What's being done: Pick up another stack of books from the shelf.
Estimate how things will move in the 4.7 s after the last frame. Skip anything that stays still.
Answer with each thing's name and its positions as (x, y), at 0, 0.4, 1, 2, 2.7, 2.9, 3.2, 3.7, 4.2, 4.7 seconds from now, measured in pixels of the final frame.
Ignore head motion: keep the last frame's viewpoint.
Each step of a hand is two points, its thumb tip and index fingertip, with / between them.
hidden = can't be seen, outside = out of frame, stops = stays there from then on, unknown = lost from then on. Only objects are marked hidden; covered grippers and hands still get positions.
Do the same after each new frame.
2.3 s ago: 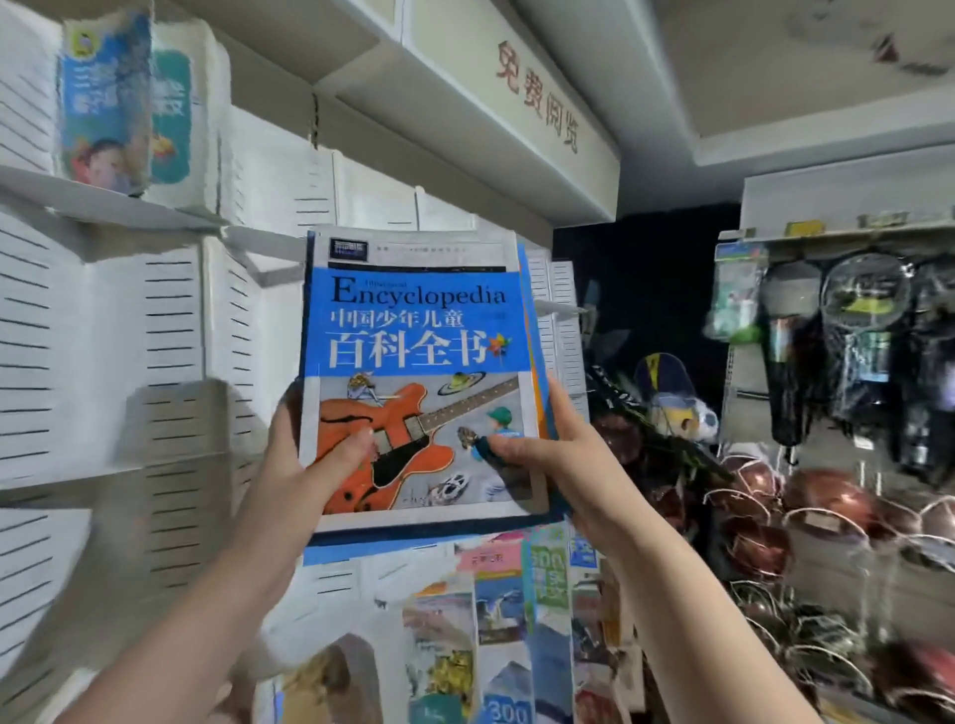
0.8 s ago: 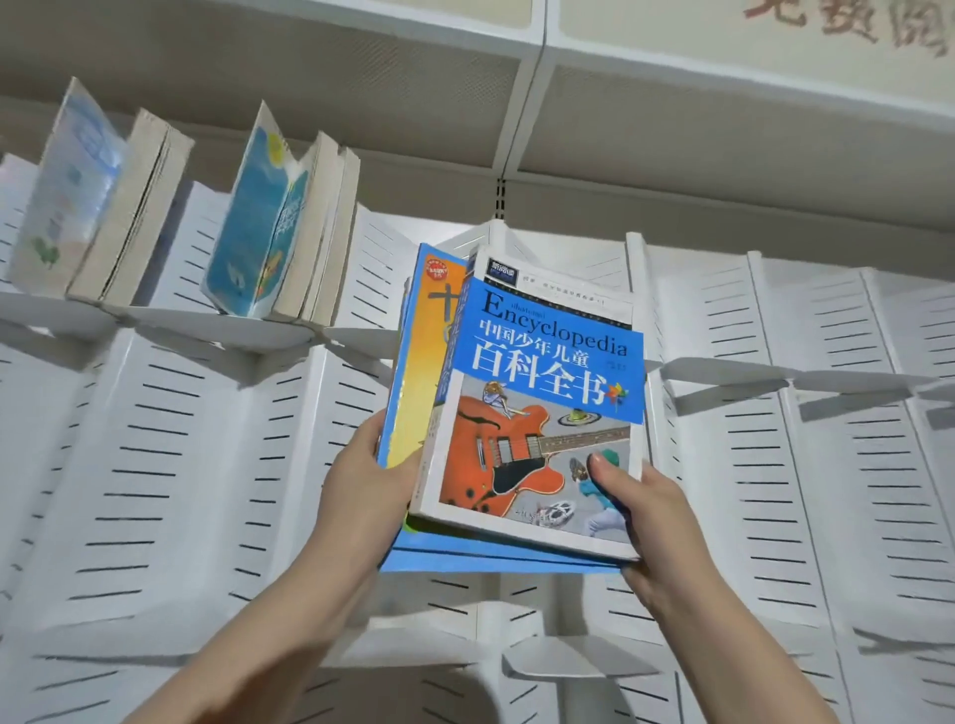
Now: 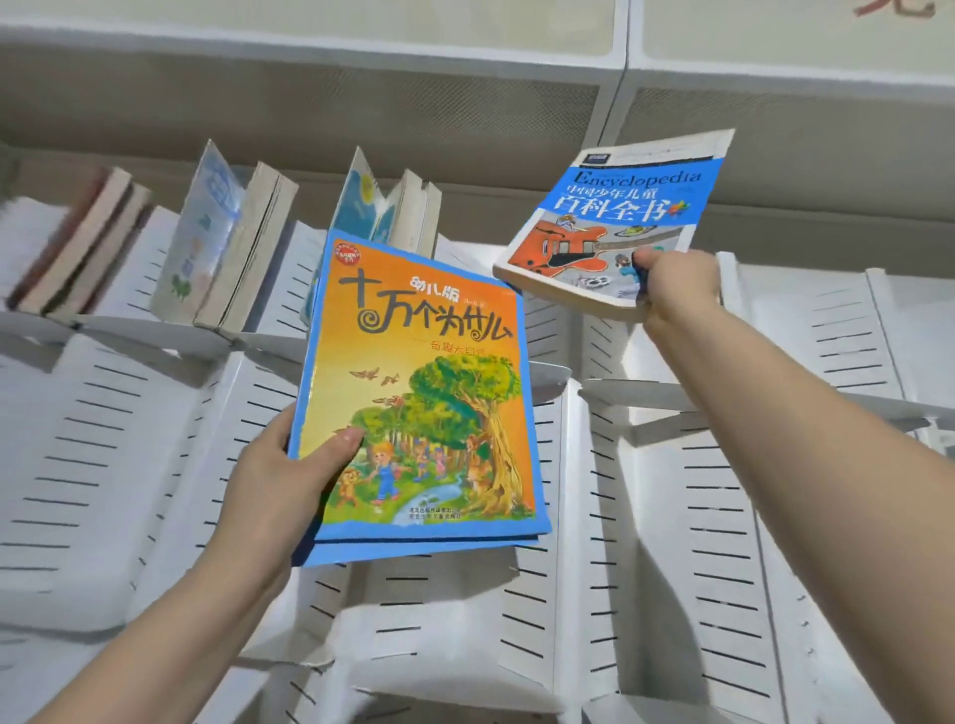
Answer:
blue and white encyclopedia book with guitar: (619, 224) (561, 270) (537, 287) (488, 283) (488, 283) (488, 283) hidden hidden hidden hidden
orange picture book with blue border: (421, 391) (361, 386) (368, 393) (429, 351) (631, 249) (580, 265) (547, 280) (571, 269) stops
blue science book with shark cover: (418, 549) (362, 547) (370, 554) (394, 525) (393, 410) (395, 416) (397, 408) (417, 423) (435, 398) (535, 263)
white and pink Literature of Classic book: hidden hidden hidden hidden (308, 284) (321, 274) (323, 265) (345, 279) (342, 255) (373, 394)
left hand: (355, 425)/(349, 403) (295, 423)/(289, 397) (302, 433)/(298, 403) (306, 377)/(359, 387) (331, 411)/(334, 394) (332, 409)/(329, 395) (334, 404)/(333, 389) (356, 412)/(356, 399) (361, 376)/(370, 378) (331, 403)/(349, 381)
right hand: (629, 257)/(640, 252) (587, 295)/(605, 286) (559, 294)/(616, 289) (485, 370)/(510, 352) (664, 262)/(698, 258) (619, 262)/(641, 255) (576, 315)/(613, 274) (508, 338)/(573, 276) (502, 431)/(510, 412) (574, 298)/(586, 303)

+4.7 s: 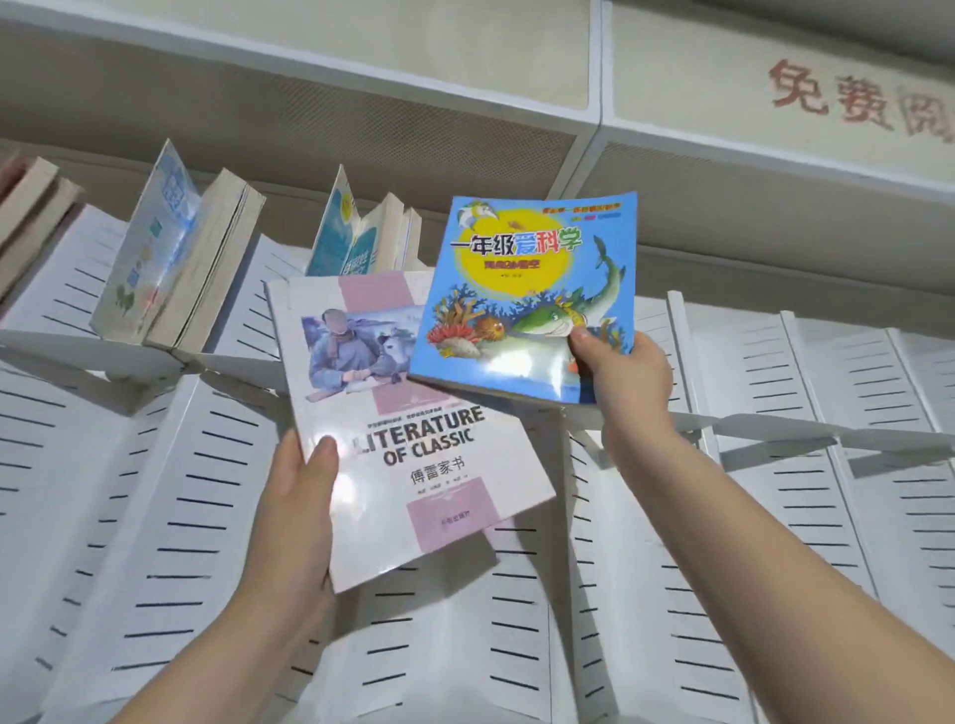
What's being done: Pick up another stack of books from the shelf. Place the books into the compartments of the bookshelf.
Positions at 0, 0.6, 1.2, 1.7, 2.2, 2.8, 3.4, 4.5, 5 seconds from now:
blue science book with shark cover: (530, 296) (520, 309) (505, 307) stops
white and pink Literature of Classic book: (403, 425) (364, 429) (413, 435) (585, 382) (730, 293) (659, 338) (659, 329) stops
left hand: (334, 434)/(354, 410) (271, 443)/(295, 422) (328, 445)/(351, 426) (521, 399)/(547, 387) (626, 386)/(624, 358) (580, 407)/(584, 387) (452, 486)/(462, 455) unknown
right hand: (570, 330)/(578, 336) (565, 341)/(597, 301) (528, 347)/(564, 311) (652, 419)/(643, 402) (757, 317)/(771, 309) (687, 369)/(712, 369) (587, 452)/(587, 440) unknown

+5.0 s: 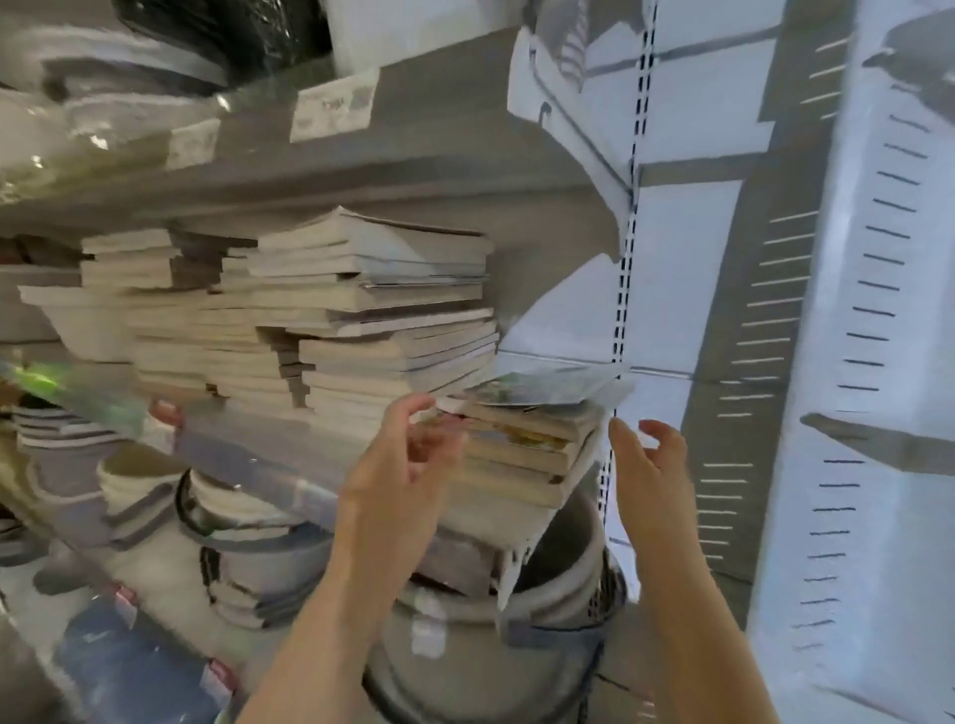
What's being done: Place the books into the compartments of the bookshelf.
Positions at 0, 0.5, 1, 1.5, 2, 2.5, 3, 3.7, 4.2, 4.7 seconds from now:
white and green literature book: (537, 388) (537, 388) (537, 404) (578, 426) (723, 391) hidden hidden hidden hidden hidden
blue Three Character Classic book: (515, 436) (515, 436) (534, 454) (572, 489) (658, 607) hidden hidden hidden hidden hidden
left hand: (463, 427)/(451, 403) (514, 492)/(530, 381) (522, 483)/(547, 398) (565, 525)/(599, 425) (614, 439)/(588, 382) unknown
right hand: (614, 414)/(632, 413) (584, 388)/(557, 431) (560, 425)/(558, 433) (604, 445)/(587, 439) (817, 515)/(834, 375) unknown

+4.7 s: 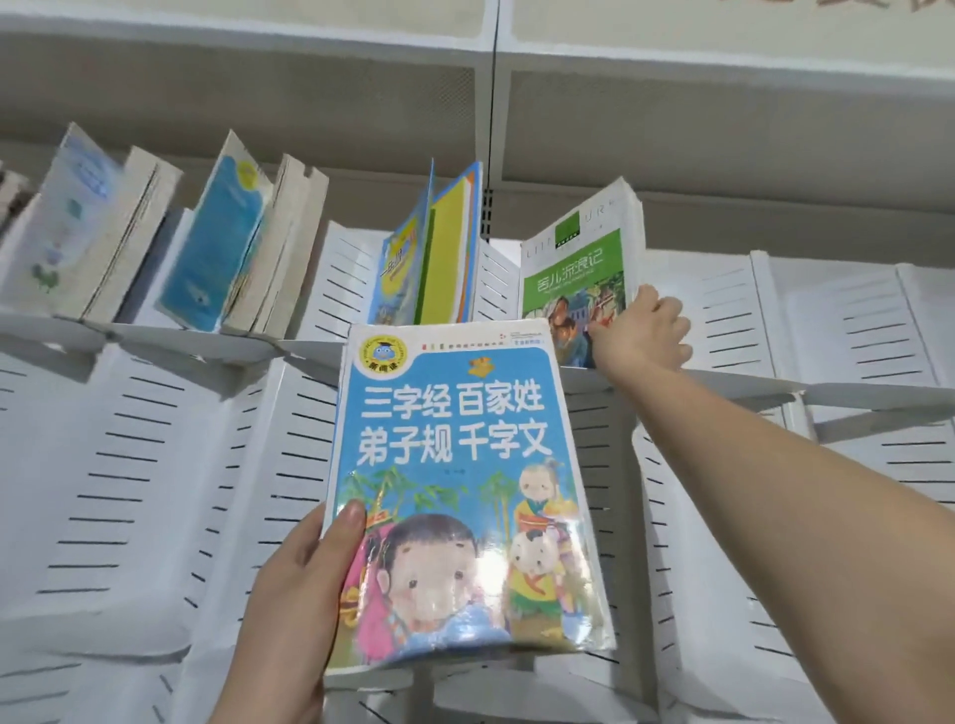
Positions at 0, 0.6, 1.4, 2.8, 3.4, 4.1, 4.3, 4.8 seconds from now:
white and green literature book: (579, 276) (519, 283) (519, 283) hidden hidden hidden hidden hidden
blue Three Character Classic book: (463, 490) (452, 452) (641, 218) (585, 224) stops
teal Tang poems book: hidden hidden (374, 446) (598, 476) (890, 277) (728, 318) (752, 322) (752, 322)
blue Three Character Classic book: hidden hidden (334, 295) (556, 304) (681, 404) (656, 394) (654, 396) (738, 348)
left hand: (363, 496)/(376, 490) (338, 475)/(367, 473) (268, 418)/(294, 414) (516, 441)/(522, 448) (649, 411)/(683, 436) (608, 401)/(652, 442) (611, 403)/(639, 435) (703, 355)/(713, 365)
right hand: (596, 321)/(647, 293) (481, 485)/(509, 438) (650, 241)/(691, 224) (649, 463)/(650, 419) (932, 266)/(950, 263) (763, 333)/(780, 316) (793, 290)/(824, 268) (806, 388)/(798, 379)

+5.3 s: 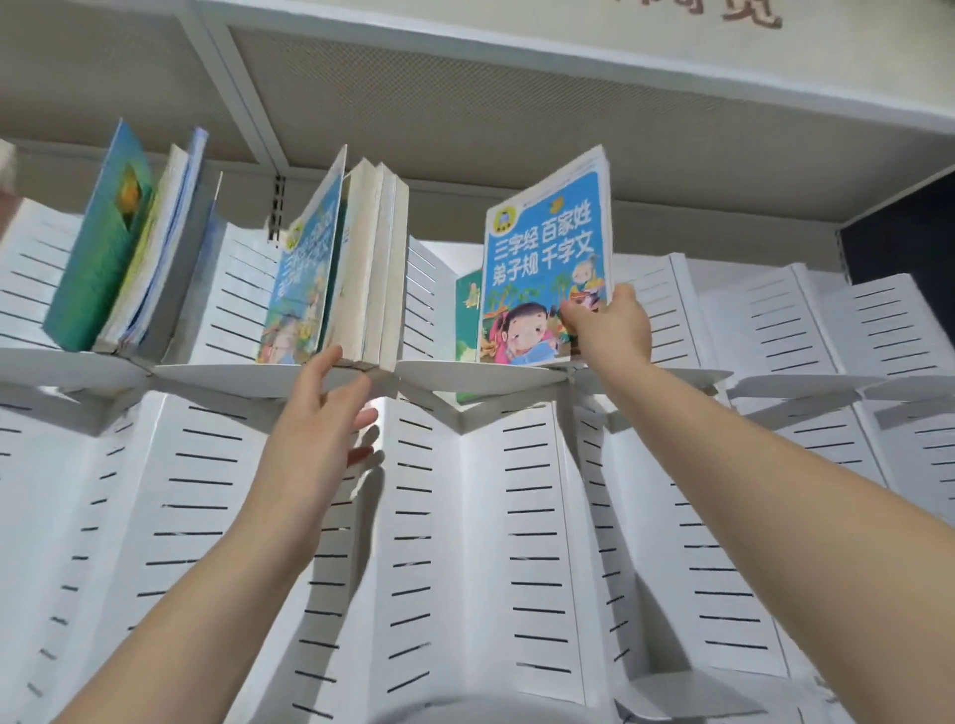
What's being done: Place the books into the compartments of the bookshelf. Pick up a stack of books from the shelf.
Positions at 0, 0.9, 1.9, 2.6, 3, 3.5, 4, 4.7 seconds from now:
blue Three Character Classic book: (545, 266) (491, 280) stops
left hand: (370, 366)/(349, 325) (187, 468)/(191, 420) unknown
right hand: (568, 299)/(594, 302) (533, 354)/(567, 330) unknown

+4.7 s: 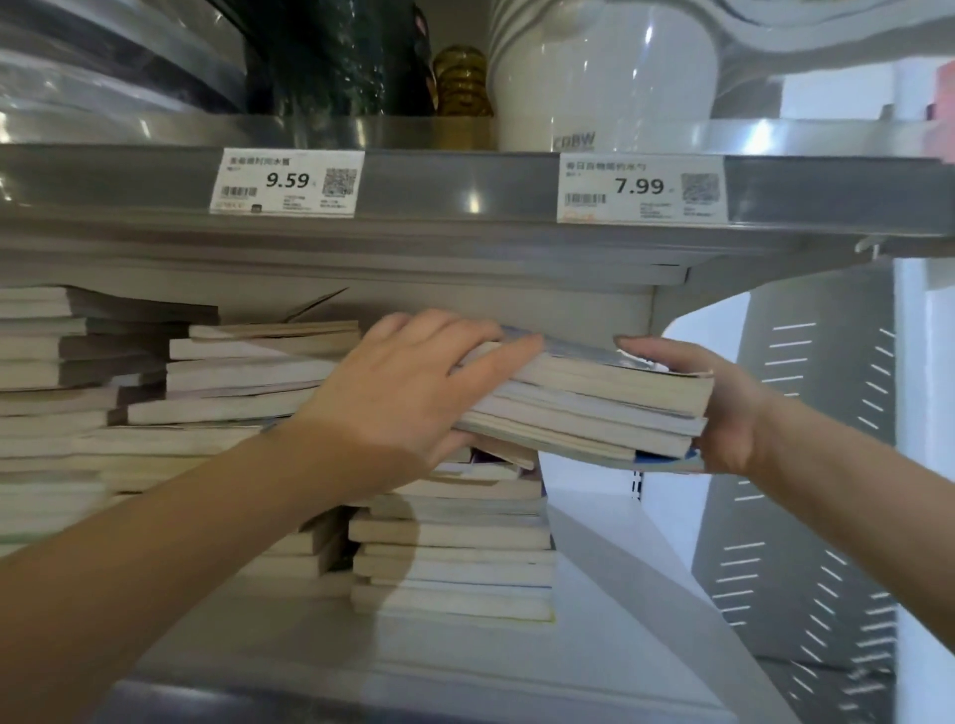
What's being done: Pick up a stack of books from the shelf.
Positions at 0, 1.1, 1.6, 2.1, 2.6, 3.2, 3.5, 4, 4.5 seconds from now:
blue 300-word composition book: (597, 373) outside hidden hidden hidden hidden outside outside outside
white science book with cartoon boy: (585, 408) outside hidden hidden hidden hidden outside outside outside
stack of white and blue paperbacks: (579, 440) hidden hidden hidden hidden hidden outside outside outside

